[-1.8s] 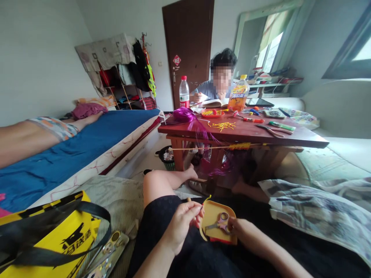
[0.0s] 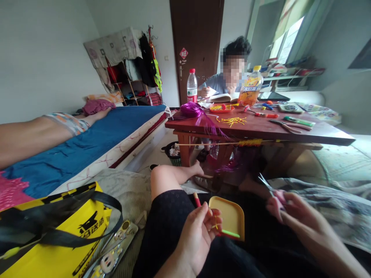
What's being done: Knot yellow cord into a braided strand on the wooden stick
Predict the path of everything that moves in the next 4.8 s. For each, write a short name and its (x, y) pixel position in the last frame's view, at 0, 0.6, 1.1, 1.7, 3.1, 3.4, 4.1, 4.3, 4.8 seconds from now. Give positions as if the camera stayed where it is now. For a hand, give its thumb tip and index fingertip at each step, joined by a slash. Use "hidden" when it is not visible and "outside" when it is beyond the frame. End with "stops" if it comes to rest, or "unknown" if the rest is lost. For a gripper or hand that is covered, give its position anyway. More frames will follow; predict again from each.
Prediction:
pink-handled scissors: (274, 195) (243, 208) (238, 244) (234, 236) hidden (247, 224) (228, 213) stops
short yellow cord piece: (214, 223) (218, 237) (213, 226) (214, 227) (214, 216) (192, 194) (196, 202) (197, 205) (208, 222)
red lighter: (225, 236) (225, 236) (225, 236) (225, 236) (225, 236) (225, 236) (228, 228) (229, 225) (232, 218)
left hand: (208, 203)/(210, 214) (220, 215)/(219, 229) (213, 208)/(214, 221) (218, 210)/(217, 223) (216, 203)/(221, 207) (192, 181)/(192, 188) (199, 186)/(198, 196) (201, 189)/(200, 199) (212, 204)/(211, 215)
right hand: (268, 211)/(271, 204) (227, 212)/(231, 207) (230, 251)/(231, 250) (226, 244)/(217, 241) unknown

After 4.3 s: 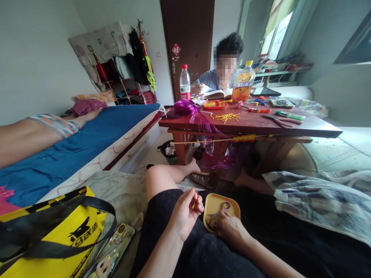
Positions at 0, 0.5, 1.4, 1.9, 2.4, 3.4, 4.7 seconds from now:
short yellow cord piece: (194, 205) (205, 222) (213, 233) (215, 233) (215, 233) (214, 236) (220, 209)
left hand: (197, 188)/(196, 199) (209, 203)/(208, 214) (218, 213)/(217, 226) (220, 213)/(218, 227) (219, 214)/(218, 227) (218, 215)/(218, 229) (205, 209)/(210, 225)
right hand: (216, 226)/(218, 223) (234, 218)/(225, 208) (224, 209)/(222, 227) (225, 210)/(224, 228) stops

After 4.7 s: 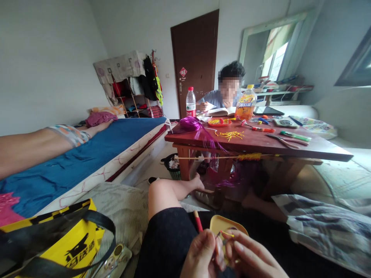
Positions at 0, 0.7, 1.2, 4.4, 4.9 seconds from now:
short yellow cord piece: (227, 236) (222, 246) (222, 233) hidden hidden
left hand: (211, 234)/(217, 254) (230, 242)/(227, 251) (220, 226)/(223, 233) (214, 171)/(212, 173) (204, 181)/(204, 182)

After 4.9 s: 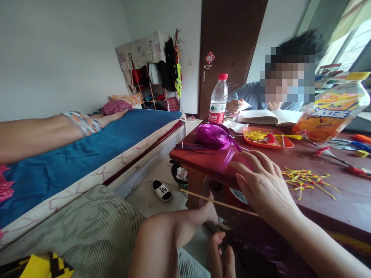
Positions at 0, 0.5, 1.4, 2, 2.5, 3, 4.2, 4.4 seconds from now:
thin wire: hidden hidden hidden (220, 177) (200, 194) outside outside outside
left hand: (226, 244)/(223, 236) (227, 238)/(226, 233) (224, 190)/(225, 168) (222, 194)/(223, 213) (201, 200)/(202, 207) outside unknown
right hand: (240, 172)/(230, 164) (241, 172)/(226, 169) (253, 176)/(236, 172) (257, 218)/(235, 222) unknown

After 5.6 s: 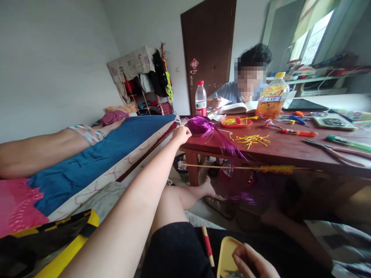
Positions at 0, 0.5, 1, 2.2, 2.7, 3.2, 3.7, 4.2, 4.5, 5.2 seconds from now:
left hand: (192, 132)/(190, 131) (193, 129)/(191, 129) (187, 184)/(185, 177) outside outside outside outside outside outside outside

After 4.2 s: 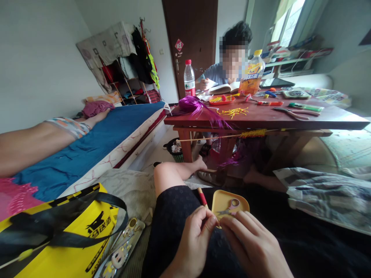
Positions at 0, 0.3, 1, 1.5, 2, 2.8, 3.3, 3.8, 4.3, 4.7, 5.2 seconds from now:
green-handled craft tool: hidden hidden hidden (233, 224) (230, 222) (241, 231) (242, 231) (242, 232) (242, 231) (240, 232) (237, 233)
left hand: (218, 214)/(218, 228) (218, 215)/(218, 229) (217, 217)/(218, 231) (207, 208)/(209, 222) (202, 205)/(204, 217) (203, 206)/(205, 219) (206, 207)/(207, 222) (206, 208)/(206, 223) (206, 209)/(206, 224) (208, 211)/(208, 227) (207, 211)/(207, 227)
right hand: (227, 225)/(220, 228) (226, 224)/(220, 228) (226, 224)/(221, 231) (232, 211)/(228, 213) (228, 220)/(231, 218) (240, 234)/(234, 227) (243, 235)/(234, 226) (242, 238)/(233, 226) (242, 238)/(234, 226) (245, 238)/(234, 227) (241, 233)/(233, 231)

